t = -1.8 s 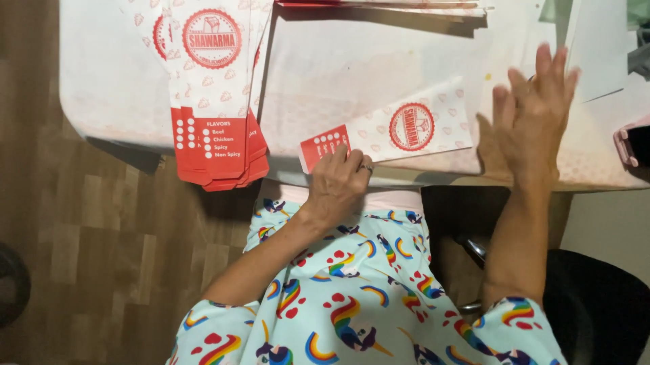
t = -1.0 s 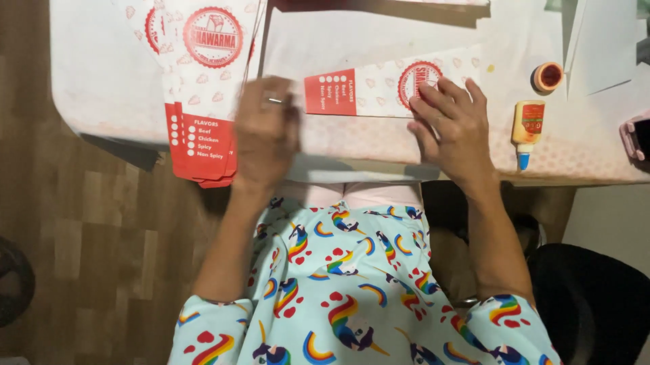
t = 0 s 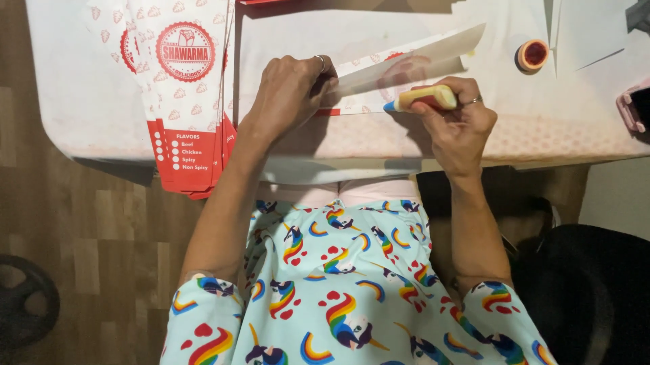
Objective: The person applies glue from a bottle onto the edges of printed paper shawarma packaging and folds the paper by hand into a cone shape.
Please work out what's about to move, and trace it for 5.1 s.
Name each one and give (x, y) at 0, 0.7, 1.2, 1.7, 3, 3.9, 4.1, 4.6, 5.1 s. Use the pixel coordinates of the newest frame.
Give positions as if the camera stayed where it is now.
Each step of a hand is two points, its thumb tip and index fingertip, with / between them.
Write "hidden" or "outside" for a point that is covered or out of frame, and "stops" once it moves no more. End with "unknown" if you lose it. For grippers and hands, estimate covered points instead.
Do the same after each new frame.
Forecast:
glue bottle with blue tip: (425, 99) (506, 102) (376, 106) (437, 80) (523, 101) (523, 101) (523, 101) (524, 93) (486, 106)
red and white shawarma wrapper: (378, 86) (377, 85) (377, 80) (371, 82) (378, 83) (223, 60) (182, 80) stops
red and white shawarma wrapper: hidden hidden hidden hidden hidden outside outside (375, 92) (379, 92)
left hand: (327, 80)/(326, 79) (325, 75)/(325, 77) (326, 73)/(328, 75) (334, 93)/(338, 84) (311, 138)/(283, 124) (212, 102)/(183, 88) (178, 108)/(147, 89) (347, 121)/(335, 117) (333, 92)/(332, 91)
right hand: (420, 100)/(439, 90) (497, 93)/(522, 93) (373, 106)/(393, 96) (443, 85)/(469, 72) (422, 145)/(451, 96) outside outside/(383, 0) (509, 100)/(545, 77) (483, 104)/(507, 97)

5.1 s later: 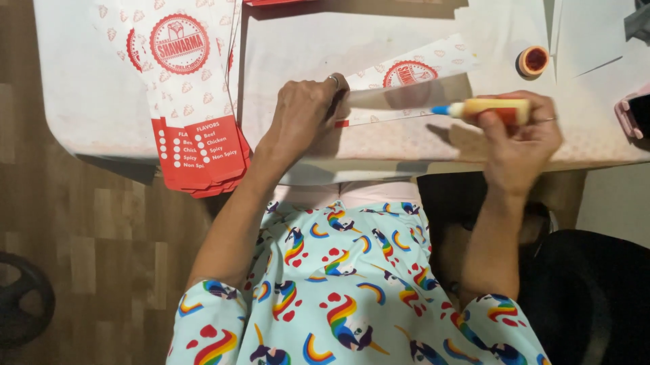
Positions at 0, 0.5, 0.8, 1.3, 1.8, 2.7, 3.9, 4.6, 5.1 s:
glue bottle with blue tip: (487, 109) (483, 107) (524, 107) (464, 109) (331, 119) (525, 113) (525, 113) (525, 113) (534, 111)
red and white shawarma wrapper: (382, 95) (380, 94) (380, 92) (378, 92) (376, 87) (380, 92) (328, 106) (184, 87) (184, 87)
left hand: (337, 94)/(335, 93) (335, 87)/(331, 90) (335, 85)/(331, 90) (333, 83)/(333, 87) (331, 79)/(330, 83) (349, 134)/(353, 128) (292, 125)/(275, 103) (335, 123)/(333, 103) (339, 109)/(343, 112)
right hand: (484, 108)/(508, 101) (474, 102)/(493, 98) (522, 97)/(541, 102) (457, 103)/(475, 100) (329, 120)/(341, 110) (356, 159)/(370, 102) (466, 13)/outside (426, 112)/(431, 93) (526, 108)/(541, 113)

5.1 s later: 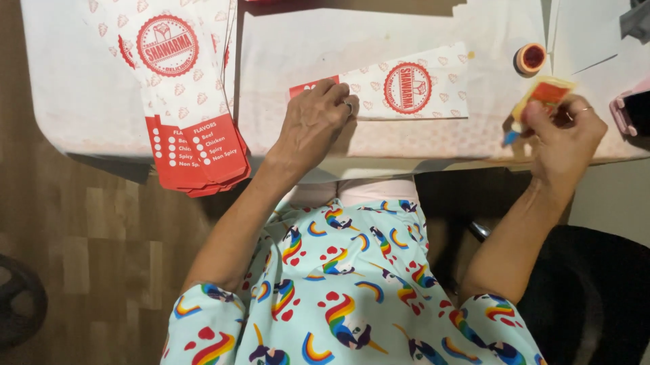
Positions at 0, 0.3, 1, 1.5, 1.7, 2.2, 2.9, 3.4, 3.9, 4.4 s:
glue bottle with blue tip: (536, 105) (475, 111) (522, 114) (444, 112) (377, 111) (459, 94) (529, 112) stops
red and white shawarma wrapper: (380, 92) (383, 93) (382, 93) (382, 90) (383, 83) (381, 87) (381, 90) (381, 90) (270, 72) (188, 78)
red and white shawarma wrapper: hidden hidden hidden hidden hidden hidden hidden hidden outside (376, 81)
left hand: (340, 103)/(343, 107) (330, 95)/(338, 94) (322, 88)/(332, 91) (342, 78)/(336, 82) (336, 76)/(340, 78) (347, 94)/(348, 88) (351, 145)/(358, 116) (370, 161)/(352, 96) (240, 109)/(215, 101) (298, 98)/(296, 84)
right hand: (528, 103)/(542, 108) (473, 112)/(493, 101) (516, 108)/(535, 110) (439, 110)/(457, 102) (375, 113)/(391, 101) (473, 83)/(494, 78) (375, 157)/(402, 99) (465, 113)/(469, 100) outside (401, 113)/(405, 87)

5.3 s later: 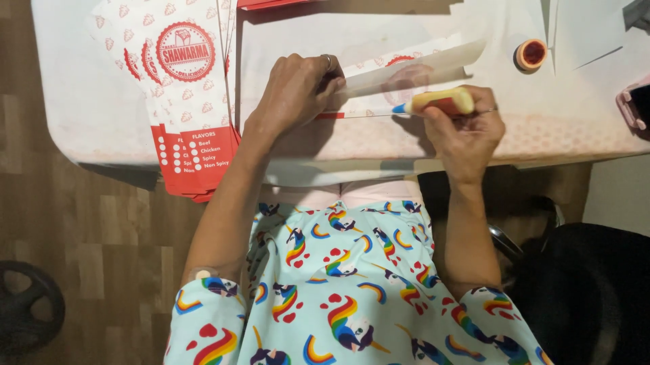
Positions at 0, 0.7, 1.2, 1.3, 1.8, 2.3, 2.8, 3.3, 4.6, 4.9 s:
glue bottle with blue tip: (438, 102) (522, 107) (447, 108) (418, 108) (324, 105) (509, 108) (515, 117) stops
left hand: (336, 81)/(334, 81) (335, 80)/(332, 82) (336, 76)/(332, 79) (336, 76)/(330, 79) (336, 76)/(336, 75) (344, 129)/(345, 117) (340, 114)/(342, 111) (342, 112)/(342, 116) (344, 123)/(343, 117) (343, 123)/(341, 118)
right hand: (427, 105)/(452, 97) (512, 99)/(537, 103) (441, 105)/(462, 101) (413, 107)/(432, 100) (324, 109)/(339, 94) (530, 100)/(540, 79) (404, 111)/(403, 107) (416, 108)/(419, 111) (415, 83)/(416, 72) (379, 104)/(391, 56)

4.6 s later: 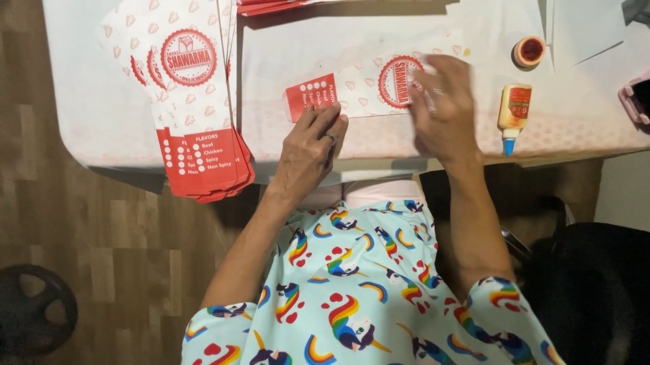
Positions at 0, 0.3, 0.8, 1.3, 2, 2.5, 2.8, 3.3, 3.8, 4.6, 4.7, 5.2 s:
glue bottle with blue tip: (513, 113) (513, 113) (513, 113) (513, 113) (513, 113) (513, 113) (513, 113) (513, 113) (478, 107) (423, 98) (428, 101) (519, 96)
red and white shawarma wrapper: (374, 88) (372, 90) (372, 89) (371, 90) (370, 92) (370, 115) (370, 119) (316, 113) (178, 90) stops
red and white shawarma wrapper: hidden hidden hidden hidden outside outside outside outside (378, 81) stops
left hand: (343, 123)/(342, 118) (341, 124)/(339, 119) (361, 90)/(360, 65) (291, 129)/(283, 92) (334, 121)/(340, 110) (332, 150)/(347, 140) (358, 161)/(351, 134) (273, 126)/(273, 117) (245, 112)/(238, 84) (324, 85)/(327, 85) stops
right hand: (412, 83)/(413, 72) (377, 104)/(388, 57) (383, 112)/(386, 60) (403, 106)/(419, 47) (351, 176)/(362, 105) (463, 89)/(488, 38) outside (375, 1)/outside (494, 85)/(494, 72) (418, 99)/(435, 87) (420, 102)/(441, 89) (517, 84)/(543, 89)

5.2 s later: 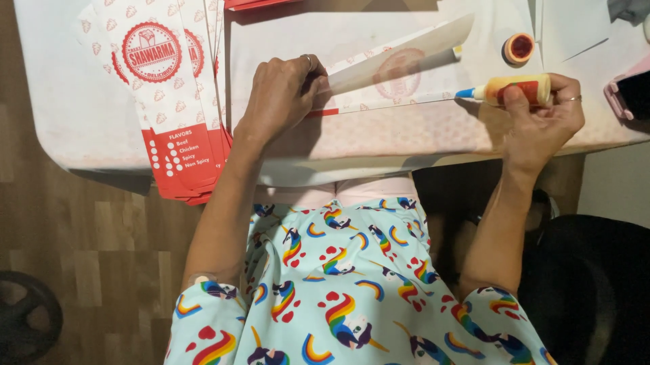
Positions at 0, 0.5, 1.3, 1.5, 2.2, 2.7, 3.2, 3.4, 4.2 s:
glue bottle with blue tip: (511, 91) (423, 97) (505, 89) (510, 100) stops
left hand: (315, 78)/(318, 81) (315, 75)/(311, 81) (329, 105)/(327, 110) (331, 104)/(326, 110) (331, 109)/(331, 114) (338, 114)/(342, 108) (364, 89)/(355, 75) (357, 82)/(343, 55) (322, 106)/(323, 77)
right hand: (507, 80)/(534, 84) (423, 93)/(440, 86) (507, 76)/(535, 54) (512, 85)/(534, 65) (420, 95)/(420, 99) (377, 90)/(382, 71) (384, 104)/(379, 42) (386, 104)/(380, 43) (405, 82)/(440, 14)

